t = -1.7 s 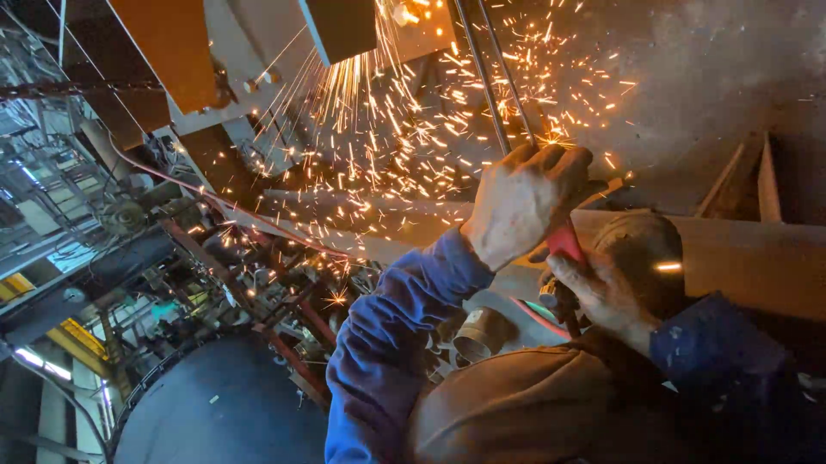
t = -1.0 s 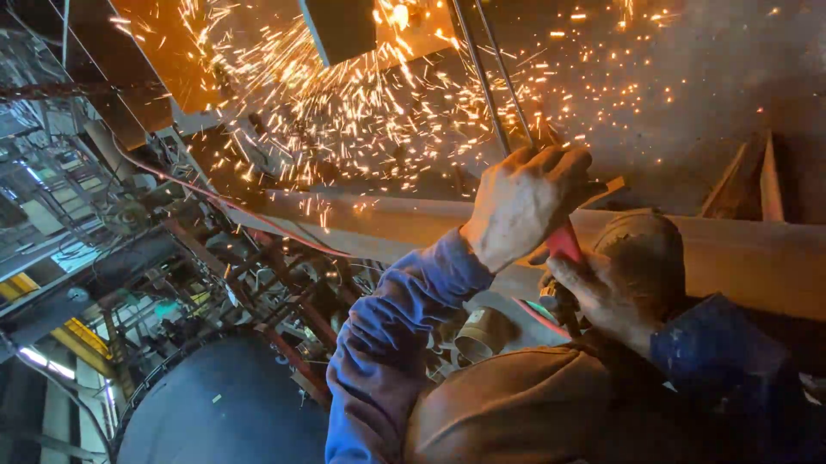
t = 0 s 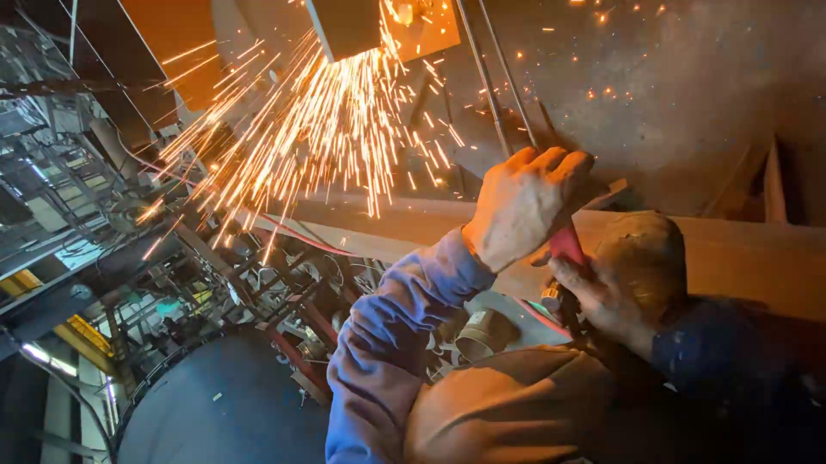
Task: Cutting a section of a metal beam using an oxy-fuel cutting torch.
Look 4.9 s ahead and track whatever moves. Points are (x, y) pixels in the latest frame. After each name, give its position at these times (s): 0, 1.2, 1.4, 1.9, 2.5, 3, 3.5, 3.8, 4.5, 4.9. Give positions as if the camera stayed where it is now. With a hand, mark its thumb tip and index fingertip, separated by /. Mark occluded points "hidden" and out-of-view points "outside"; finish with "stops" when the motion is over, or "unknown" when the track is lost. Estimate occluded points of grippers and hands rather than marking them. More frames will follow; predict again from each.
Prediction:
left hand: (571, 191)/(582, 161) (590, 188)/(573, 174) (592, 189)/(574, 176) (591, 193)/(574, 173) (593, 192)/(573, 174) (591, 191)/(577, 166) (595, 195)/(571, 177) (592, 194)/(572, 177) (565, 191)/(575, 161) (576, 189)/(580, 171)
right hand: (560, 265)/(555, 271) (557, 265)/(551, 286) (557, 265)/(553, 285) (553, 273)/(559, 298) (559, 268)/(551, 285) (556, 268)/(543, 278) (556, 270)/(544, 282) (557, 268)/(544, 282) (557, 271)/(549, 280) (559, 265)/(545, 268)

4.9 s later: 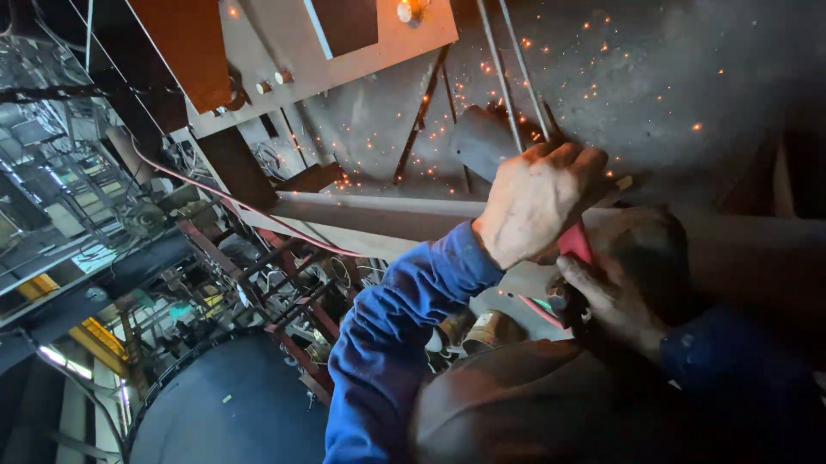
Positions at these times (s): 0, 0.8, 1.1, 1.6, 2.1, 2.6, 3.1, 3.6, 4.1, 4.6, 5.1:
red-handled cutting torch with hoses: (574, 240) (560, 224) (556, 221) (577, 228) (538, 240) (490, 254) (479, 136) (473, 95) (526, 69) (540, 15) outside
left hand: (581, 186)/(585, 167) (587, 158)/(595, 115) (596, 167)/(598, 122) (621, 197)/(640, 157) (500, 249)/(494, 234) (522, 325)/(492, 315) (446, 244)/(434, 224) (432, 208)/(449, 200) (471, 202)/(474, 209) (543, 180)/(524, 188) (566, 145)/(549, 158)
right hand: (564, 263)/(551, 266) (539, 236)/(528, 253) (533, 242)/(522, 242) (554, 272)/(545, 249) (489, 327)/(505, 306) (519, 289)/(516, 275) (580, 130)/(586, 142) (564, 94)/(583, 103) (545, 110)/(535, 130) (545, 76)/(538, 102) (570, 67)/(551, 96)

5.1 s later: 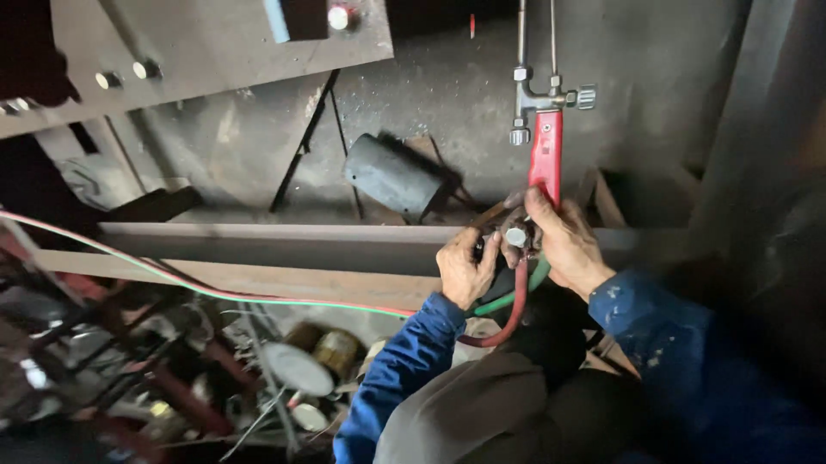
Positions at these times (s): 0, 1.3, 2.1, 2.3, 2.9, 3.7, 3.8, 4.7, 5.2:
red-handled cutting torch with hoses: (546, 152) (398, 209) (464, 148) (474, 139) (503, 136) (475, 135) (479, 135) (442, 173) (426, 172)
small metal-topped lighter: (479, 245) (288, 284) (250, 255) (252, 253) (245, 256) hidden hidden hidden hidden
left hand: (496, 236)/(480, 245) (289, 272)/(283, 279) (257, 244)/(243, 247) (256, 243)/(243, 247) (252, 246)/(240, 254) (290, 245)/(292, 235) (322, 223)/(319, 207) (469, 113)/(463, 71) (455, 106)/(453, 70)
right hand: (535, 192)/(509, 206) (403, 232)/(394, 234) unknown

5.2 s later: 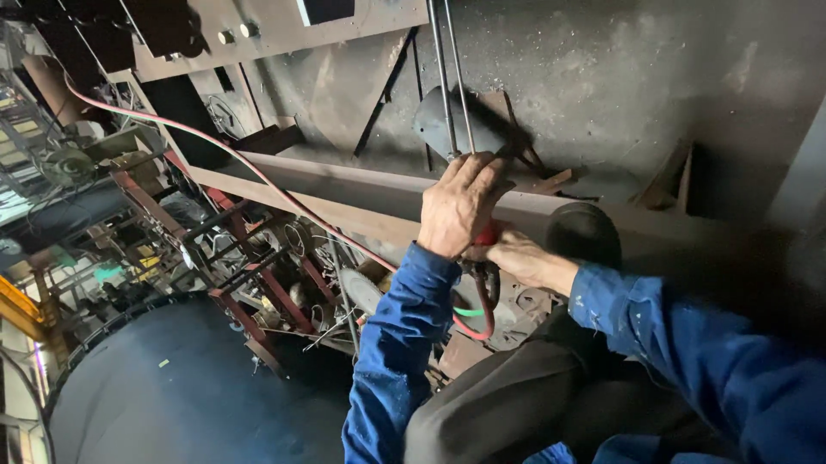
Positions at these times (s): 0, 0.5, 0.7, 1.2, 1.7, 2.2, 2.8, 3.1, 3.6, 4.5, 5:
left hand: (506, 189)/(505, 159) (485, 190)/(497, 156) (483, 189)/(497, 154) (487, 185)/(500, 143) (484, 187)/(497, 142) (483, 189)/(493, 150) stops

